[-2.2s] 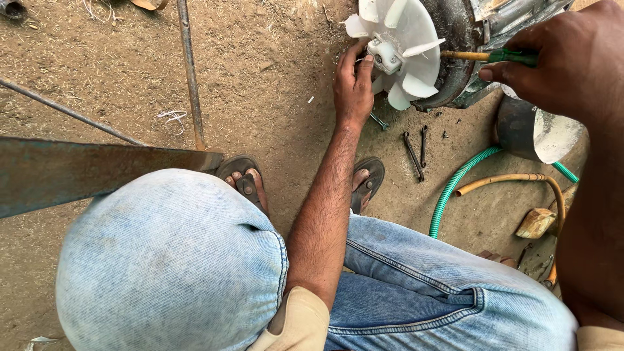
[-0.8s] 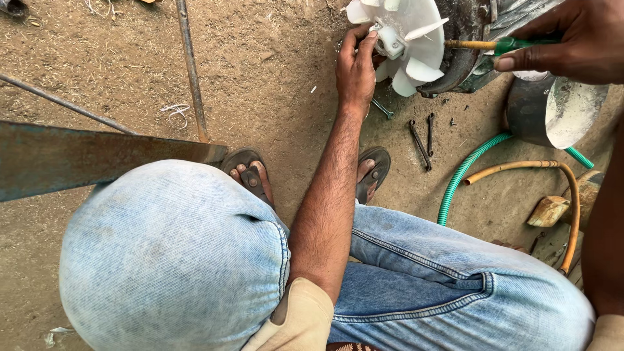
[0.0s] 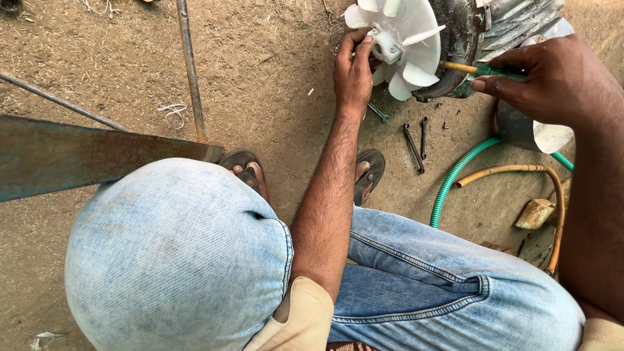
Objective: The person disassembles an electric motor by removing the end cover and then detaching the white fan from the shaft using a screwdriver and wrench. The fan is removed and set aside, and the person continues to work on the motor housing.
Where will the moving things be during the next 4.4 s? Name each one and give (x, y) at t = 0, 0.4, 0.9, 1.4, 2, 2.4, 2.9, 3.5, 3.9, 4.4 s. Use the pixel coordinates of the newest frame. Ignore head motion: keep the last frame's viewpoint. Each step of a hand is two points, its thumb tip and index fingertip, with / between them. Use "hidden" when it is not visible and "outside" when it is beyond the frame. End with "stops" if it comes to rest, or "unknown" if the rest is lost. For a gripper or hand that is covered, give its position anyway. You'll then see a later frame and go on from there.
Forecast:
green-handled screwdriver: (480, 70) (480, 60) (487, 59) (482, 62) (479, 64) (474, 70) (478, 70) (477, 63) (474, 70) (468, 70)
left hand: (368, 41)/(369, 32) (369, 38)/(369, 28) (362, 30)/(369, 36) (351, 30)/(366, 28) (367, 33)/(368, 35) (371, 38)/(368, 36) (365, 34)/(368, 32) (374, 40)/(364, 26) (366, 44)/(364, 30) (376, 48)/(362, 22)
right hand: (482, 89)/(502, 70) (489, 80)/(500, 60) (497, 83)/(516, 60) (481, 84)/(499, 63) (484, 83)/(501, 68) (476, 90)/(493, 71) (482, 88)/(499, 71) (483, 84)/(494, 69) (477, 93)/(494, 71) (476, 94)/(487, 73)

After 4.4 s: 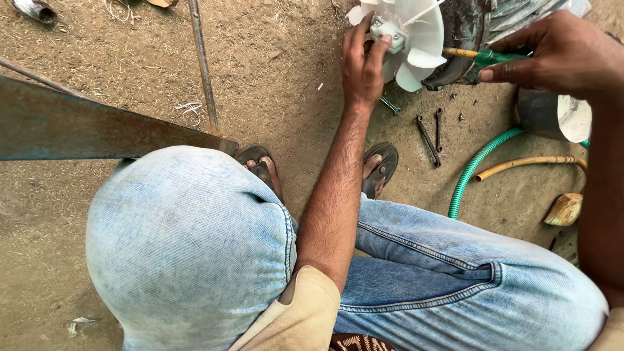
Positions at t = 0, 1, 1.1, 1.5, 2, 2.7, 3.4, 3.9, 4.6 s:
green-handled screwdriver: (481, 56) (515, 63) (506, 59) (474, 66) (468, 69) (473, 62) (474, 57) stops
left hand: (384, 40)/(371, 16) (381, 33)/(374, 45) (376, 29)/(377, 52) (387, 31)/(373, 37) (375, 28)/(371, 45) (380, 25)/(370, 50) (378, 23)/(369, 47) (377, 24)/(371, 45) (371, 21)/(369, 42)
right hand: (489, 78)/(502, 57) (527, 84)/(536, 60) (517, 84)/(531, 61) (471, 85)/(484, 72) (467, 82)/(494, 82) (471, 84)/(485, 73) (473, 78)/(490, 67) stops

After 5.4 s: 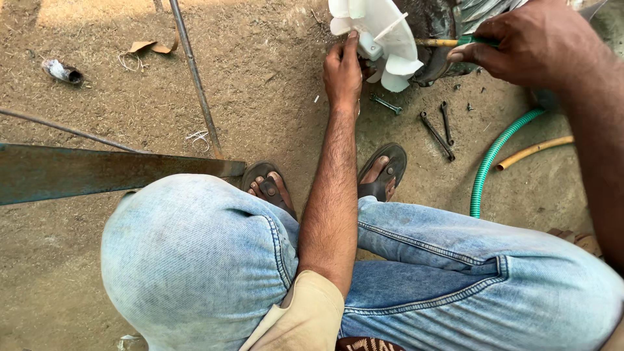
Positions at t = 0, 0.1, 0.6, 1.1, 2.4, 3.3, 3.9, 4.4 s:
green-handled screwdriver: (458, 42) (460, 45) (460, 62) (461, 60) (456, 60) (461, 51) (460, 65) (456, 61)
right hand: (459, 62)/(490, 57) (457, 62)/(486, 54) (461, 77)/(482, 67) (461, 79)/(488, 67) (465, 73)/(489, 70) (467, 70)/(487, 61) (464, 84)/(488, 70) (458, 79)/(478, 69)

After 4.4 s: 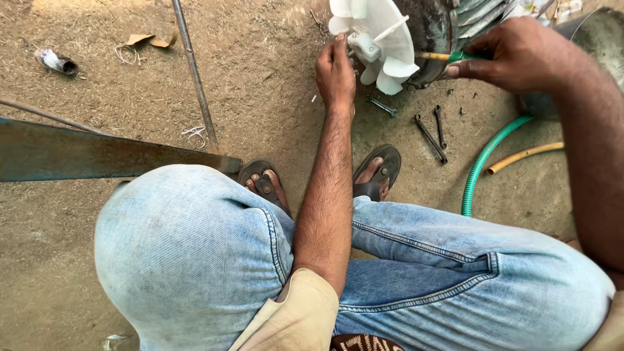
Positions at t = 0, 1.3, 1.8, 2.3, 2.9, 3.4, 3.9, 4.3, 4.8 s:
green-handled screwdriver: (450, 58) (442, 38) (446, 68) (446, 53) (446, 43) (450, 69) (458, 58) (456, 61) (467, 67)
left hand: (340, 38)/(349, 46) (333, 40)/(344, 50) (330, 39)/(339, 44) (325, 39)/(330, 40) (325, 43)/(335, 49) (323, 39)/(334, 41) (324, 42)/(333, 44) (332, 40)/(336, 42) (345, 43)/(348, 38)
right hand: (452, 76)/(472, 66) (456, 49)/(486, 66) (459, 77)/(489, 88) (452, 63)/(478, 75) (462, 51)/(490, 63) (469, 71)/(495, 85) (476, 67)/(505, 87) (465, 61)/(490, 74) (476, 80)/(501, 77)

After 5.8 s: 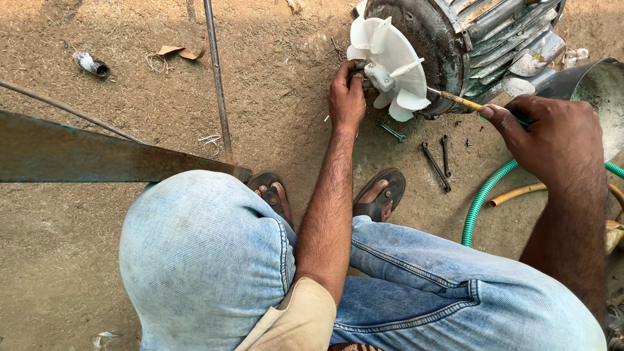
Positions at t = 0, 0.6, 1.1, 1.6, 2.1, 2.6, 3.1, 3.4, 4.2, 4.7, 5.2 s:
white plastic fan: (388, 68) (389, 67) (387, 68) (384, 67) (384, 67) (384, 68) (385, 66) (387, 67) (410, 76) (423, 64) (402, 68)
green-handled screwdriver: (478, 107) (475, 108) (475, 112) (474, 108) (474, 108) (473, 108) (475, 107) (475, 111) (408, 160) (420, 152) (420, 152)
left hand: (359, 75)/(361, 64) (360, 78)/(352, 64) (364, 78)/(354, 70) (365, 88)/(361, 77) (368, 103)/(362, 80) (381, 97)/(378, 92) (378, 95)/(377, 90) (375, 96)/(376, 92) (350, 10)/(346, 12) (369, 38)/(357, 44) (375, 56)/(362, 58)
right hand: (486, 118)/(508, 120) (482, 117)/(501, 118) (481, 116)/(498, 116) (481, 115)/(499, 118) (482, 116)/(500, 121) (480, 114)/(499, 117) (484, 114)/(502, 119) (489, 121)/(506, 134) (409, 173)/(419, 159) (381, 122)/(369, 124) (353, 132)/(346, 129)

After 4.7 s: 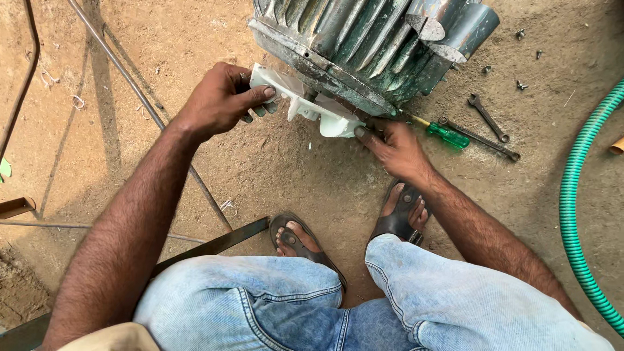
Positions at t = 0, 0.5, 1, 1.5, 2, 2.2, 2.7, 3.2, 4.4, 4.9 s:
white plastic fan: (306, 102) (309, 107) (312, 104) (312, 107) (315, 110) (322, 106) (335, 85) (341, 82) (332, 88) (332, 98)
left hand: (271, 94)/(272, 98) (280, 107)/(278, 111) (283, 106)/(274, 119) (283, 103)/(275, 116) (285, 107)/(266, 109) (285, 102)/(279, 63) (295, 87)/(284, 57) (299, 88)/(288, 54) (292, 81)/(286, 58) (288, 90)/(288, 71)
right hand: (358, 133)/(359, 132) (358, 139)/(352, 138) (359, 141)/(350, 135) (357, 145)/(350, 131) (357, 151)/(352, 139) (368, 144)/(366, 126) (365, 123)/(368, 111) (364, 116)/(369, 104) (358, 127)/(361, 114) (360, 119)/(365, 111)

